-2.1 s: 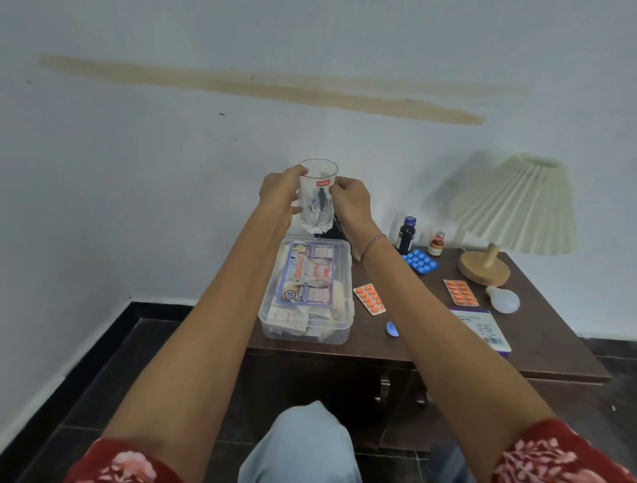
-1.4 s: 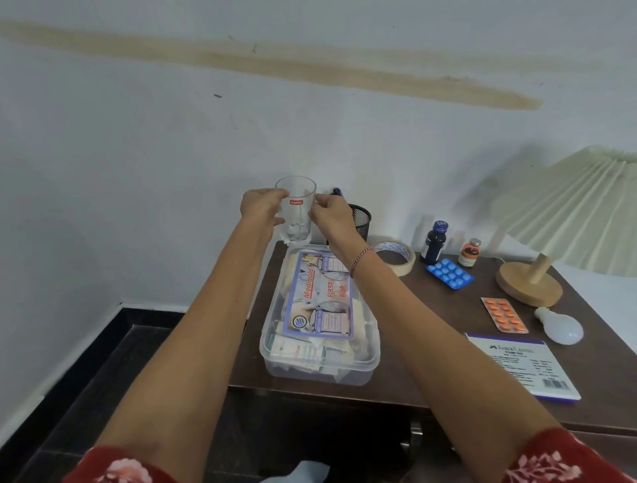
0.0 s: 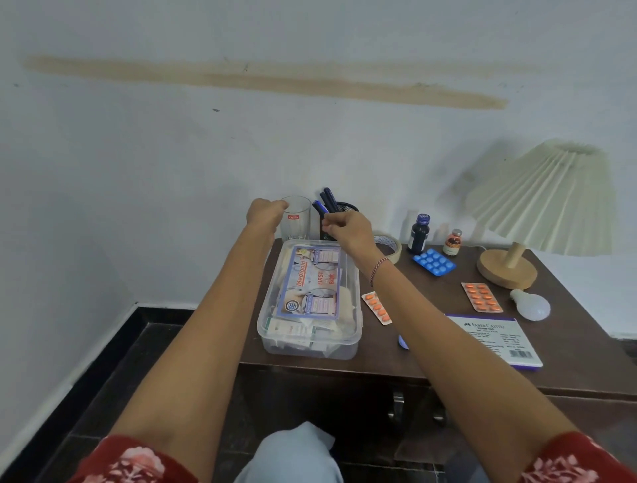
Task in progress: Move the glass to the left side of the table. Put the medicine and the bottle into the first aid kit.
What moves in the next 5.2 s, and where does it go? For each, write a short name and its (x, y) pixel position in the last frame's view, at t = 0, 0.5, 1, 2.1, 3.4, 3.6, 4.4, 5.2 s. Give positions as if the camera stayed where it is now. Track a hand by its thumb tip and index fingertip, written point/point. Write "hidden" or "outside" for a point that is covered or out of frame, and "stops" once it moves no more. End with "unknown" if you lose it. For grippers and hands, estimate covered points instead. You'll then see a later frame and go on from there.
left hand: (287, 204)/(280, 210) (342, 265)/(330, 265) (351, 299)/(338, 281) (349, 310)/(363, 284) unknown
right hand: (328, 225)/(324, 217) (367, 254)/(361, 260) (354, 260)/(358, 262) (346, 258)/(353, 254) (349, 261)/(356, 254) (356, 244)/(357, 242) (234, 289)/(236, 286) (219, 324)/(209, 314)

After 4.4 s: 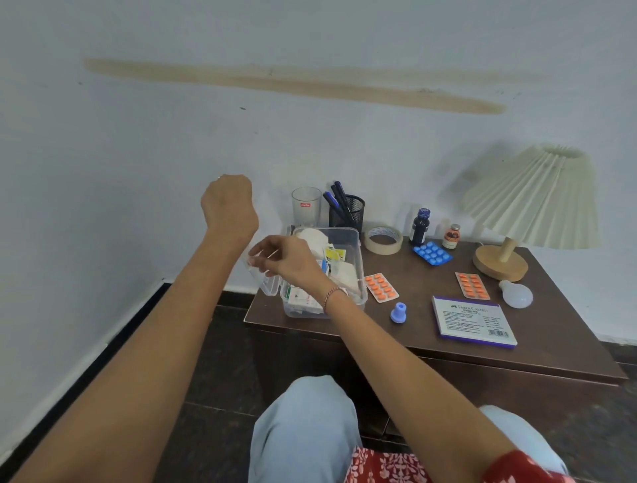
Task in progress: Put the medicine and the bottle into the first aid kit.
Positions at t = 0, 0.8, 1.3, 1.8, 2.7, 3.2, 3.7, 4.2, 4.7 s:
left hand: (227, 213)/(238, 208) (244, 236)/(237, 236) (248, 256)/(243, 252) (247, 252)/(240, 241) (308, 252)/(296, 228) (357, 261)/(344, 238) (384, 267)/(378, 266) (392, 268)/(393, 274) (396, 261)/(395, 267)
right hand: (251, 257)/(252, 256) (237, 287)/(229, 279) (235, 299)/(229, 294) (254, 271)/(254, 256) (319, 253)/(325, 228) (376, 254)/(371, 244) (415, 266)/(411, 262) (401, 277)/(397, 279) (399, 275)/(398, 282)

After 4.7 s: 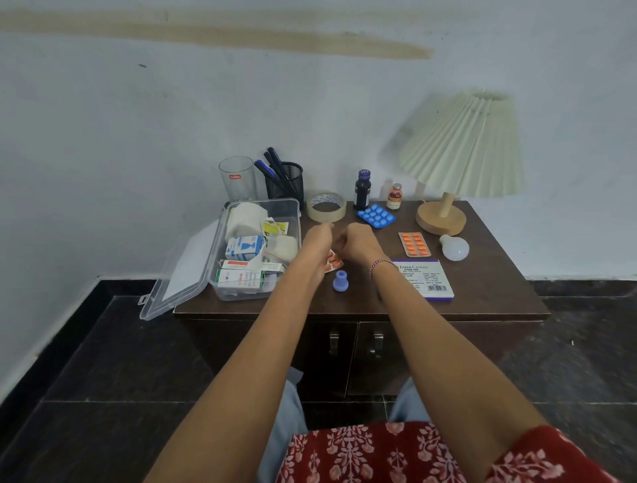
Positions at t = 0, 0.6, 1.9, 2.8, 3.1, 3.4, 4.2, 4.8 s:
orange pill blister pack: (333, 261) (332, 257) (280, 238) (290, 244) stops
blue pill blister pack: (376, 216) (376, 216) (376, 216) (376, 216) (376, 216) (376, 216) (374, 217) (342, 209)
left hand: (332, 227)/(335, 234) (323, 227)/(327, 235) (257, 212)/(265, 219) (315, 200)/(319, 202) (360, 200)/(365, 208) (364, 192)/(366, 214) (365, 190)/(359, 210) (335, 186)/(339, 197)
right hand: (341, 242)/(341, 250) (345, 253)/(342, 245) (299, 223)/(286, 219) (351, 198)/(343, 193) (394, 206)/(388, 201) (395, 213)/(392, 207) (395, 205)/(392, 202) (358, 205)/(354, 200)

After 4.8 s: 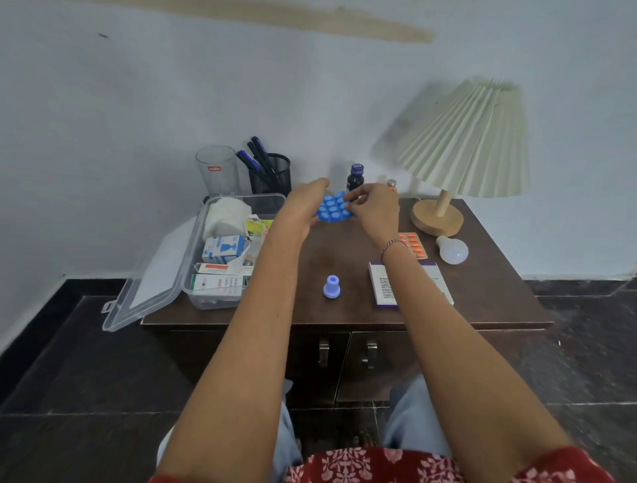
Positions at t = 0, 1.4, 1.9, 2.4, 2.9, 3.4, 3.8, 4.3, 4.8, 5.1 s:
blue pill blister pack: (333, 207) (260, 247) stops
orange pill blister pack: (414, 245) (414, 245) (414, 245) (414, 245) (410, 244) (399, 235) (389, 218) (358, 202) (294, 210) (259, 230)
left hand: (326, 182)/(331, 193) (256, 184)/(246, 200) (360, 199)/(359, 212) (408, 213)/(395, 229) (405, 215)/(400, 233) (379, 212)/(390, 231) (373, 219)/(380, 218) (337, 200)/(339, 198) (276, 202)/(279, 201) (245, 221)/(240, 219)
right hand: (351, 203)/(347, 197) (284, 215)/(273, 215) (393, 202)/(390, 201) (424, 227)/(422, 226) (424, 225)/(418, 222) (415, 215)/(403, 213) (402, 207)/(398, 197) (373, 194)/(373, 184) (314, 204)/(314, 190) (275, 219)/(272, 204)

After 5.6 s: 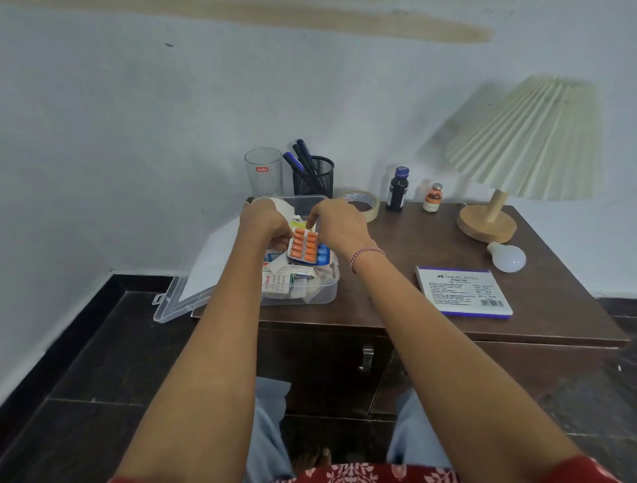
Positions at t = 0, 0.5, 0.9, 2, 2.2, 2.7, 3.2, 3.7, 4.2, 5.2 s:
orange pill blister pack: (304, 246) (318, 245) stops
small medicine vial with orange and white label: (433, 198) (433, 198) (433, 198) (433, 198) (433, 198) (435, 197) (433, 201) (426, 197) (395, 194) (322, 257)
left hand: (289, 234)/(287, 236) (298, 218)/(292, 221) (328, 204)/(326, 206) (436, 178)/(438, 199) (436, 176)/(430, 199) (433, 175)/(435, 197) (432, 178)/(444, 202) (429, 174)/(430, 202) (391, 176)/(402, 195) (318, 264)/(312, 255)
right hand: (323, 225)/(305, 221) (337, 216)/(319, 210) (369, 197)/(353, 193) (440, 187)/(438, 193) (443, 192)/(446, 198) (435, 198)/(428, 196) (431, 204)/(430, 198) (421, 210)/(426, 199) (391, 203)/(399, 187) (318, 264)/(319, 234)

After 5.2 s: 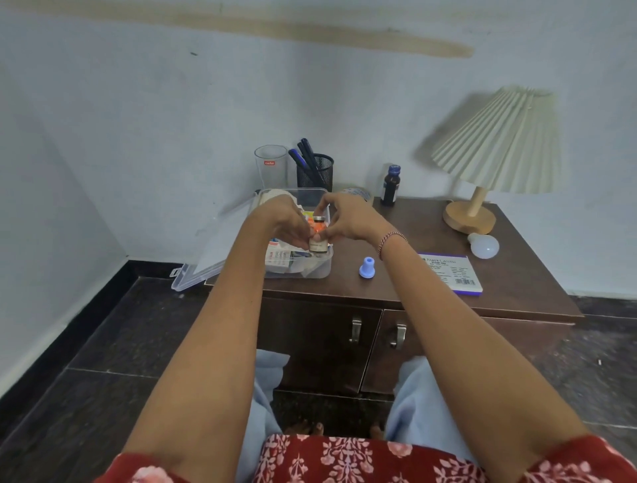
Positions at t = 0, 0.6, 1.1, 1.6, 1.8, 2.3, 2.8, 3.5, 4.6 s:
small medicine vial with orange and white label: (318, 238) (317, 261) stops
dark bottle with blue cap: (390, 185) (390, 185) (390, 185) (390, 185) (390, 185) (390, 185) (392, 184) (370, 163) (313, 202)
left hand: (314, 241)/(310, 235) (316, 246)/(312, 244) (308, 241)/(303, 239) (313, 193)/(325, 192) (327, 187)/(342, 183) (370, 178)/(378, 175) (380, 187)/(388, 181) (364, 161)/(360, 155) (306, 200)/(303, 199)
right hand: (314, 242)/(316, 217) (319, 256)/(314, 240) (328, 244)/(312, 235) (349, 197)/(334, 192) (382, 190)/(374, 176) (399, 193)/(403, 186) (395, 193)/(392, 185) (376, 163)/(381, 150) (316, 196)/(321, 186)

